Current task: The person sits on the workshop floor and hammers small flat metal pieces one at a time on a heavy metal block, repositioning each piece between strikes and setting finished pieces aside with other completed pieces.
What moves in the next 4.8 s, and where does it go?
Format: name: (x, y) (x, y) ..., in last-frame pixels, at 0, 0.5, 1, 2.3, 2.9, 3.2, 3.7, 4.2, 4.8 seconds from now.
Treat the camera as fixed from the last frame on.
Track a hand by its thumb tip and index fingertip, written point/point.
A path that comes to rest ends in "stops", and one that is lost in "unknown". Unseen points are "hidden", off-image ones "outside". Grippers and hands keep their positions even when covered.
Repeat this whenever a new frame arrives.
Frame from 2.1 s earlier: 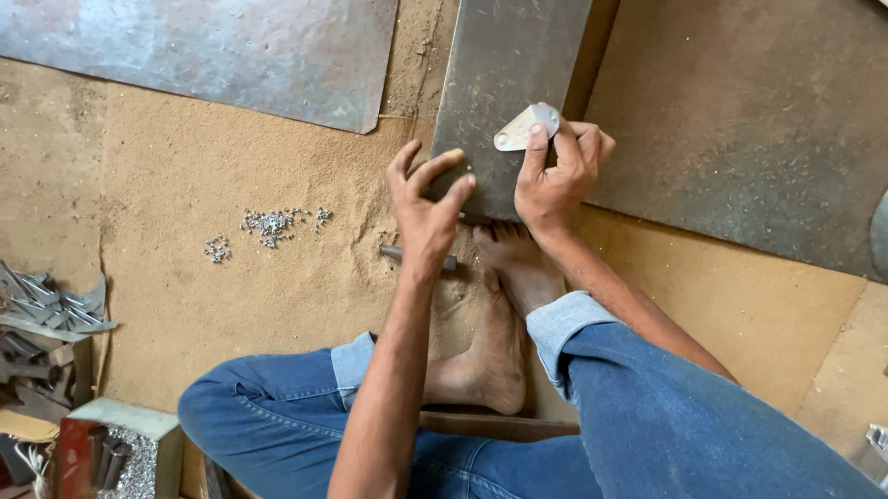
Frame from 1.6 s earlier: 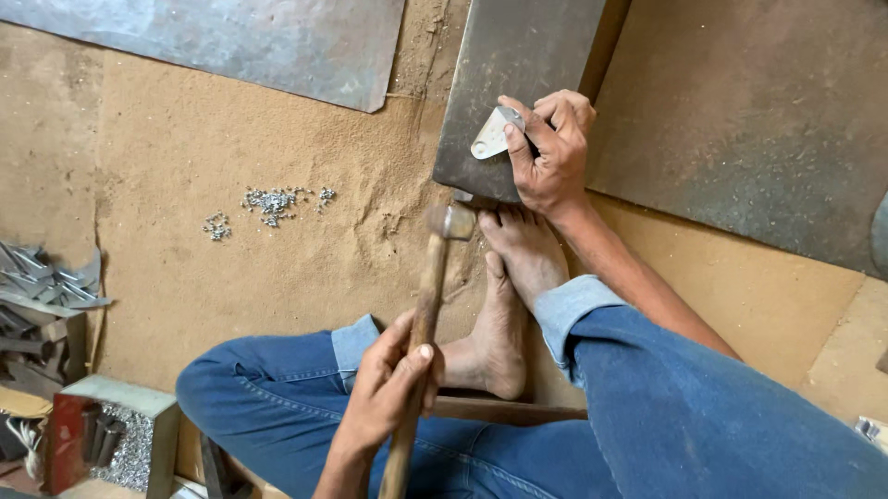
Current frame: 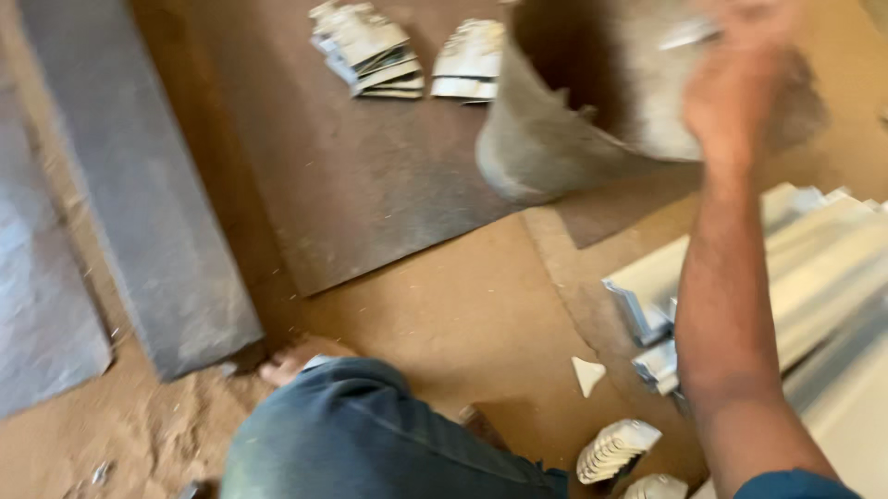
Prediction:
wooden-handled hammer: hidden hidden hidden outside outside outside outside (229, 442) (202, 418)
triangular metal plate: (587, 374) (587, 374) (592, 372) (176, 225) (222, 280) (234, 274) (233, 309) (230, 314) (234, 320)
right hand: (698, 60)/(688, 32) (577, 302)/(579, 288) (580, 369)/(594, 353) (211, 231)/(170, 206) (241, 276)/(218, 249) (259, 270)/(268, 233) (250, 304)/(256, 300) (245, 317)/(258, 310) (244, 322)/(266, 310)

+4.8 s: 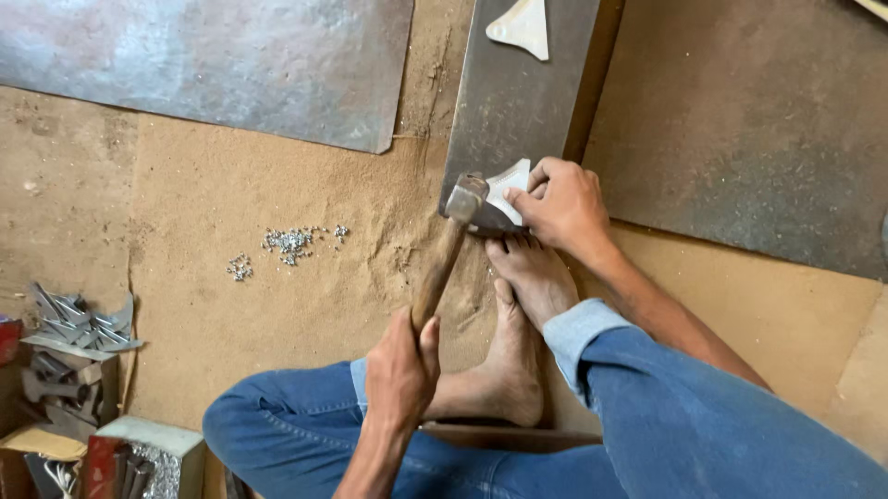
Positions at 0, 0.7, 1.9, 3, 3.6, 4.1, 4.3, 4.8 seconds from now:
wooden-handled hammer: (443, 263) (425, 333) (395, 270) (462, 260) (432, 297) (420, 332) (411, 336) (411, 336)
triangular metal plate: (508, 189) (658, 170) stops
triangular metal plate: (522, 28) (522, 28) (543, 127) (521, 200) (519, 199) (674, 134) (662, 172) (664, 177)
left hand: (435, 323)/(412, 313) (416, 376)/(406, 371) (463, 267)/(448, 241) (455, 318)/(440, 306) (442, 347)/(432, 327) (422, 375)/(415, 376) (379, 303)/(374, 298) (337, 252)/(334, 254)
right hand: (509, 193)/(531, 195) (683, 189)/(678, 178) (531, 148)/(564, 82) (530, 179)/(545, 170) (530, 179)/(544, 171) (665, 179)/(665, 179) (657, 225)/(660, 190) (536, 63)/outside

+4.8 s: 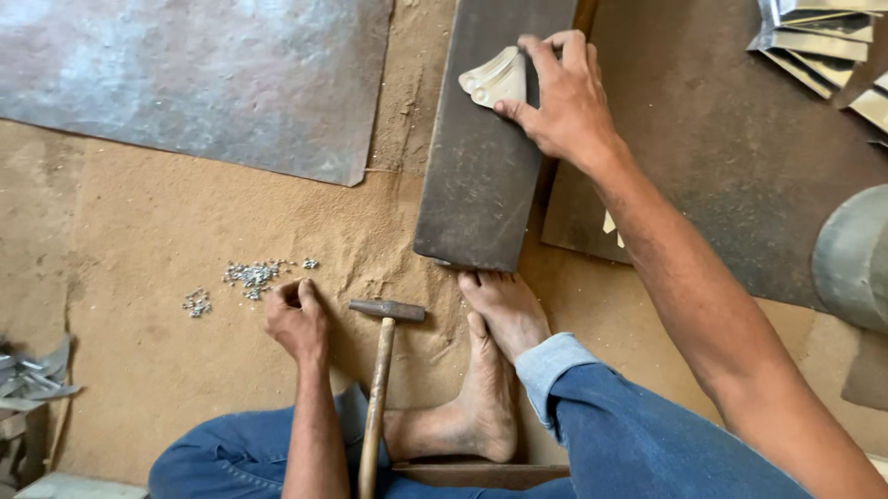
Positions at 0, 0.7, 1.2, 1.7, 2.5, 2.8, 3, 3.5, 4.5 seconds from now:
wooden-handled hammer: (382, 363) (382, 363) (382, 349) (404, 370) (432, 361) (363, 341) (388, 370) (376, 372) (387, 375)
triangular metal plate: (498, 82) (535, 184) (516, 180) (492, 223) (482, 227) (488, 215) (491, 171) (630, 215) (632, 211)
triangular metal plate: hidden hidden hidden (488, 247) (473, 247) (483, 237) (495, 193) (489, 184) (504, 232)
left hand: (303, 283)/(300, 285) (430, 308)/(406, 288) (394, 391)/(371, 356) (404, 417)/(409, 389) (403, 343)/(372, 332) (374, 400)/(368, 399) (389, 411)/(374, 412) (302, 287)/(299, 290) (400, 403)/(397, 374)
right hand: (505, 105)/(531, 40) (542, 174)/(542, 174) (530, 160)/(530, 168) (504, 205)/(515, 222) (488, 209)/(508, 224) (503, 192)/(517, 197) (512, 155)/(529, 146) (653, 228)/(651, 215) (517, 227)/(518, 225)

